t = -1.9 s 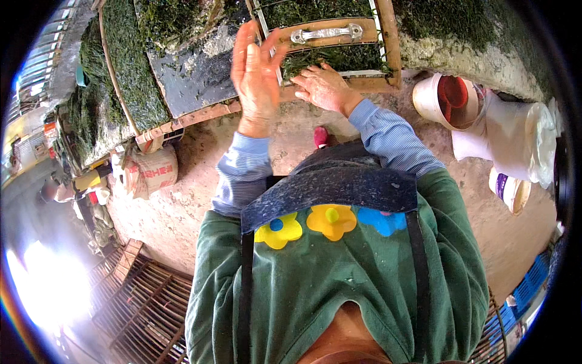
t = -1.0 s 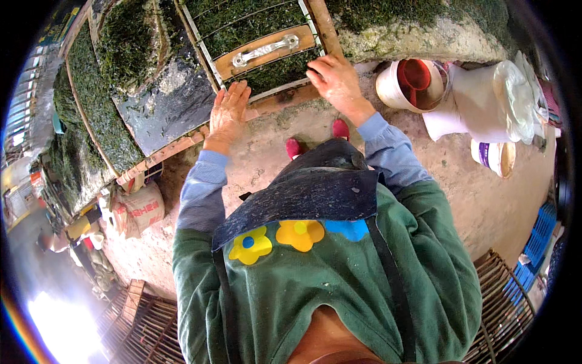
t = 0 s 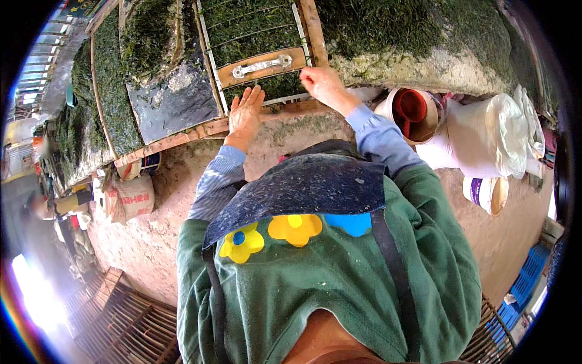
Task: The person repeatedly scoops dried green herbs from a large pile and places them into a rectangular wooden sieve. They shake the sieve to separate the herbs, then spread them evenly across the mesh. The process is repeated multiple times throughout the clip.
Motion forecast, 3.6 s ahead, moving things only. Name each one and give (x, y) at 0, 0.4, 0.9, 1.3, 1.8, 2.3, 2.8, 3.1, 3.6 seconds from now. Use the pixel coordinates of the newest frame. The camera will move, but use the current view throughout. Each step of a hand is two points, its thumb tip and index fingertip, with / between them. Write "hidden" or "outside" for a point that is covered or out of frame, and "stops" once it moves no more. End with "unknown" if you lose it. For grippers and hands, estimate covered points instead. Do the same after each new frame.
left hand: (257, 114)/(261, 92) (288, 110)/(302, 93) (264, 107)/(268, 92) (243, 117)/(242, 101) (249, 112)/(257, 93) (259, 102)/(258, 98) (275, 92)/(275, 88) (233, 103)/(235, 92) (235, 97)/(238, 91)
right hand: (305, 81)/(305, 79) (336, 46)/(340, 31) (356, 52)/(358, 49) (274, 79)/(273, 71) (323, 80)/(319, 73) (303, 97)/(302, 94) (296, 100)/(286, 90) (300, 101)/(296, 95) (254, 74)/(249, 65)

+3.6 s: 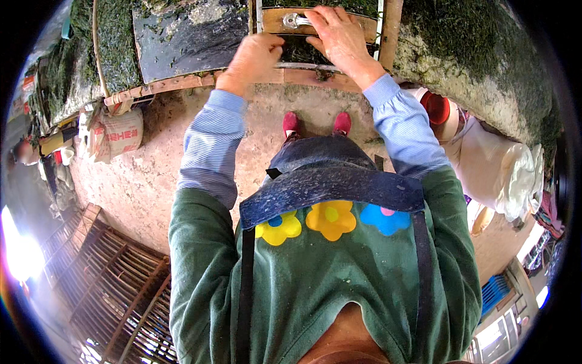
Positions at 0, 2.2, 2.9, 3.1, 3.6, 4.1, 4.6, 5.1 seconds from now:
wooden press block with metal handle: (318, 23) (449, 45) stops
ladder-like metal grid frame: (318, 9) outside outside outside outside outside outside (470, 13)
left hand: (275, 47)/(279, 40) (267, 68)/(264, 61) (252, 61)/(261, 66) (254, 62)/(256, 64) (249, 53)/(273, 47) (283, 68)/(317, 58) (343, 34)/(358, 21) (330, 56)/(333, 57)
right hand: (312, 28)/(311, 17) (368, 55)/(375, 63) (389, 43)/(384, 57) (413, 42)/(392, 57) (435, 31)/(419, 43) (414, 32)/(401, 48) (454, 30)/(446, 39) (500, 77)/(497, 82)

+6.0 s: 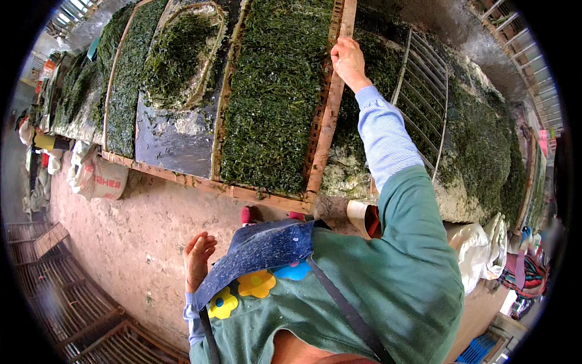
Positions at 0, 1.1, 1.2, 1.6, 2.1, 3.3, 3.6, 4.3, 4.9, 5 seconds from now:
black board with a heap of green herbs: (182, 71) (190, 85) (186, 79) (179, 72) (210, 71) (301, 93) (300, 84) (311, 108) (289, 83) (289, 83)
left hand: (201, 236)/(207, 233) (155, 133)/(143, 127) (152, 130)/(144, 127) (126, 115)/(129, 130) (146, 114)/(160, 113) (243, 96)/(241, 79) (245, 95)/(243, 77) (213, 101)/(207, 83) (201, 121)/(207, 124) (199, 109)/(213, 119)
right hand: (332, 57)/(332, 55) (212, 147)/(224, 144) (213, 152)/(229, 145) (215, 128)/(221, 144) (271, 111)/(276, 139) (353, 148)/(350, 160) (350, 144)/(349, 153) (353, 146)/(355, 151) (344, 160)/(337, 172) (349, 158)/(341, 170)

